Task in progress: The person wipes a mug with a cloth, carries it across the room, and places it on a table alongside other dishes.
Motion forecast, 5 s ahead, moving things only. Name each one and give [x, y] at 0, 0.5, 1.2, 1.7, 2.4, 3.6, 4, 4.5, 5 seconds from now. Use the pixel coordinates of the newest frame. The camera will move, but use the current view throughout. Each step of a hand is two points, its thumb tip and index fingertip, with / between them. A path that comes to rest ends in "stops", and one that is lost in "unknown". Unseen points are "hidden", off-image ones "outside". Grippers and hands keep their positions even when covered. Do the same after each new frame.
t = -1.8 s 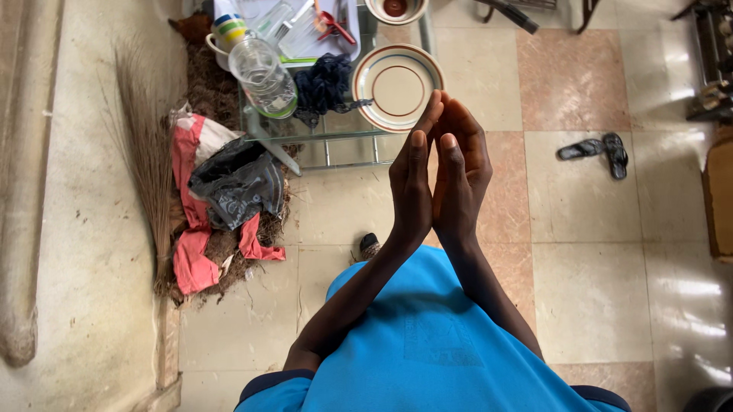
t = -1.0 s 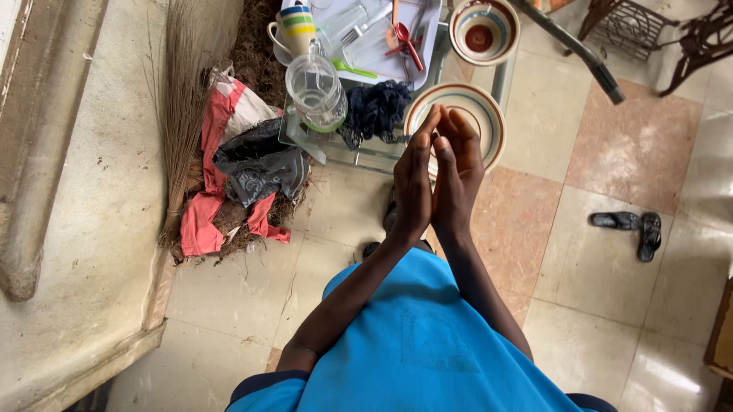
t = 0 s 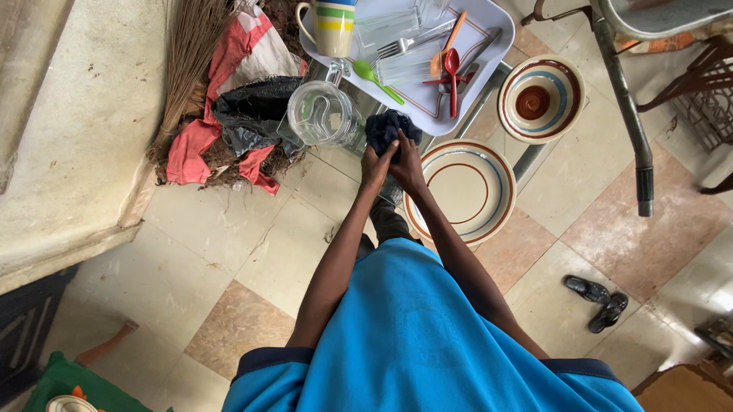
cream mug with blue, green and yellow stripes: [333, 25] [333, 25] [333, 25] [327, 27] [328, 14] [504, 191] [508, 212] [542, 254] [512, 226]
dark navy cloth: [391, 129] [418, 157] [396, 95] [357, 28] [354, 13] [565, 206] [567, 249] [661, 259] [611, 245]
left hand: [397, 140]/[387, 133] [407, 157]/[404, 168] [371, 98]/[353, 70] [322, 7]/[312, 18] [334, 20]/[331, 19] [506, 216]/[499, 196] [517, 203]/[495, 202] [508, 211]/[502, 215] [474, 167]/[480, 183]
right hand: [376, 160]/[398, 116] [406, 177]/[430, 149] [388, 101]/[395, 80] [355, 14]/[353, 20] outside/[354, 5] [527, 198]/[576, 164] [550, 223]/[611, 216] [658, 251]/[674, 220] [591, 246]/[608, 217]

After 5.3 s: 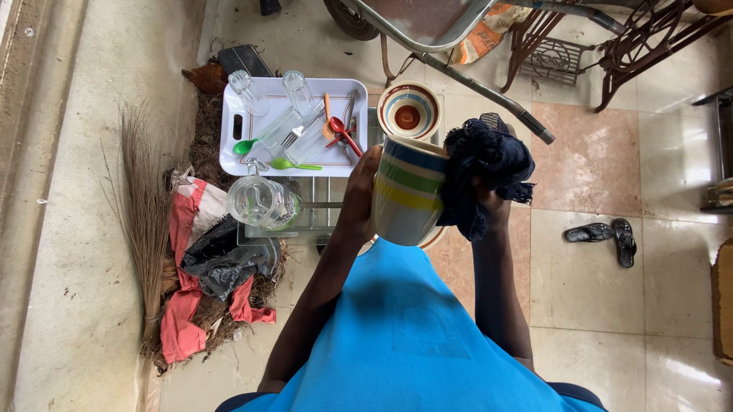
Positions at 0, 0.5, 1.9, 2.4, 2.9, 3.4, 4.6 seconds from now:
cream mug with blue, green and yellow stripes: [409, 191] [407, 172] [401, 173] [402, 179] [413, 191] [400, 199] [376, 184]
dark navy cloth: [483, 169] [460, 180] [469, 168] [454, 199] [496, 178] [471, 184] [461, 140]
left hand: [371, 149]/[392, 156] [372, 138]/[411, 134] [379, 173]/[393, 148] [370, 162]/[410, 157] [383, 189]/[413, 170] [382, 209]/[393, 156] [362, 177]/[371, 138]
right hand: [474, 178]/[469, 155] [441, 189]/[466, 144] [457, 169]/[465, 147] [424, 224]/[448, 165] [468, 191]/[478, 167] [455, 195]/[459, 164] [451, 155]/[475, 118]

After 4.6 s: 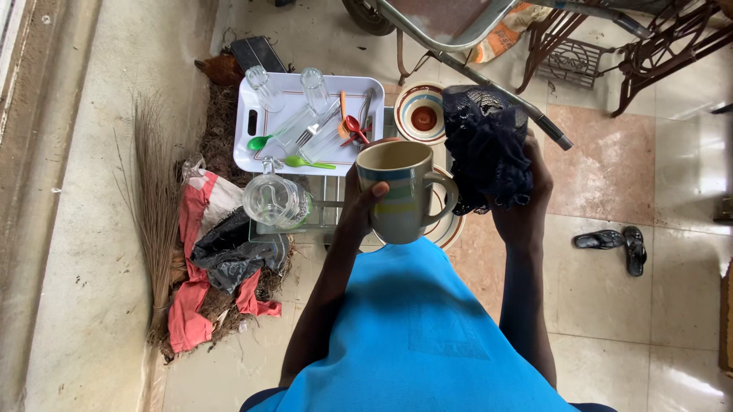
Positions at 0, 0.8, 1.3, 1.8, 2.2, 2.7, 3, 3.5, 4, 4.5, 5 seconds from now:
cream mug with blue, green and yellow stripes: [396, 191] [388, 171] [392, 163] [398, 154] [394, 148] [393, 155] [389, 157] [405, 202] [384, 211] [397, 214] [397, 182]
dark navy cloth: [487, 151] [448, 217] [429, 228] [467, 201] [423, 195] [433, 190] [427, 214] [474, 191] [427, 208] [426, 222] [431, 218]
left hand: [384, 186]/[392, 144] [364, 146]/[379, 144] [381, 163]/[377, 138] [351, 136]/[385, 123] [349, 140]/[394, 129] [355, 147]/[398, 137] [352, 145]/[383, 136] [420, 243]/[413, 156] [399, 256]/[413, 164] [396, 253]/[422, 164] [400, 205]/[424, 136]
right hand: [475, 166]/[503, 130] [425, 241]/[441, 209] [420, 247]/[432, 234] [462, 201]/[483, 189] [419, 217]/[427, 192] [418, 215]/[427, 184] [421, 229]/[427, 200] [457, 214]/[482, 153] [444, 219]/[422, 172] [421, 242]/[406, 220] [387, 195]/[394, 163]

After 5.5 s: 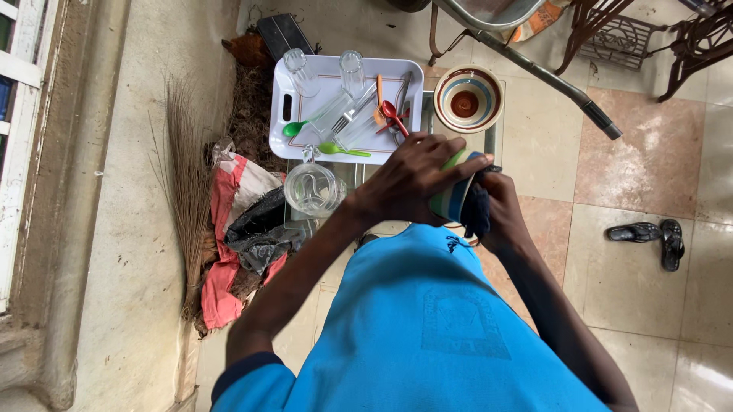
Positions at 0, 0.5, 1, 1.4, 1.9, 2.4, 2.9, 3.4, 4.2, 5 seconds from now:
cream mug with blue, green and yellow stripes: [456, 187] [414, 180] [385, 180] [431, 175] [512, 249] outside outside outside outside outside
dark navy cloth: [478, 206] [480, 177] [421, 174] [380, 171] [380, 171] [380, 171] [380, 171] [380, 171] hidden hidden
left hand: [455, 219]/[484, 161] [432, 215]/[390, 149] [399, 213]/[361, 147] [403, 212]/[413, 129] [481, 258]/[508, 204] outside/[612, 385] outside outside outside outside
right hand: [466, 180]/[456, 187] [490, 177]/[482, 173] [441, 163]/[415, 160] [470, 206]/[441, 182] [503, 297]/[533, 252] outside outside outside outside outside

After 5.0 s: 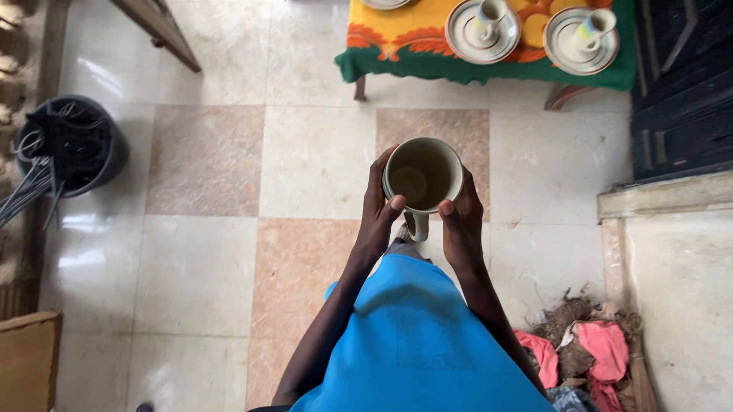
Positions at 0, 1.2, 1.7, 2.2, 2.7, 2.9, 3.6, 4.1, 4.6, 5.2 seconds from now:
cream mug with blue, green and yellow stripes: [423, 176] outside outside outside outside outside outside outside outside outside
left hand: [405, 198]/[396, 147] outside outside outside outside outside outside outside outside outside
right hand: [446, 205]/[449, 156] [581, 4]/[545, 9] outside outside outside outside outside outside outside outside

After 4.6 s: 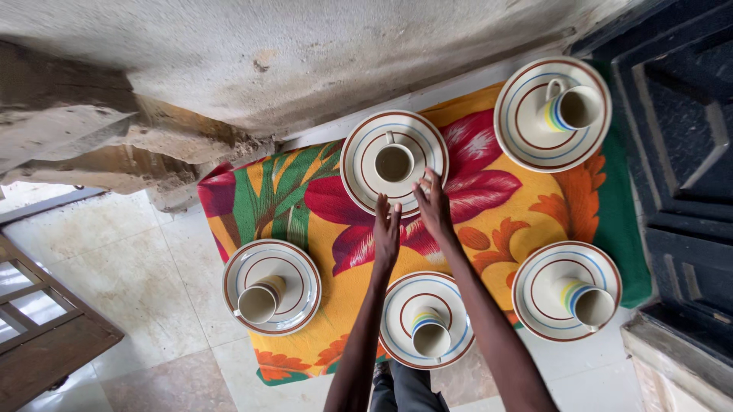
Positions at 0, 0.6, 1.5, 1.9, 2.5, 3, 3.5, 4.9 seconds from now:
left hand: [398, 206]/[381, 193] [430, 355]/[448, 301] outside outside outside outside outside outside
right hand: [412, 184]/[428, 167] [472, 359]/[474, 304] outside outside outside outside outside outside

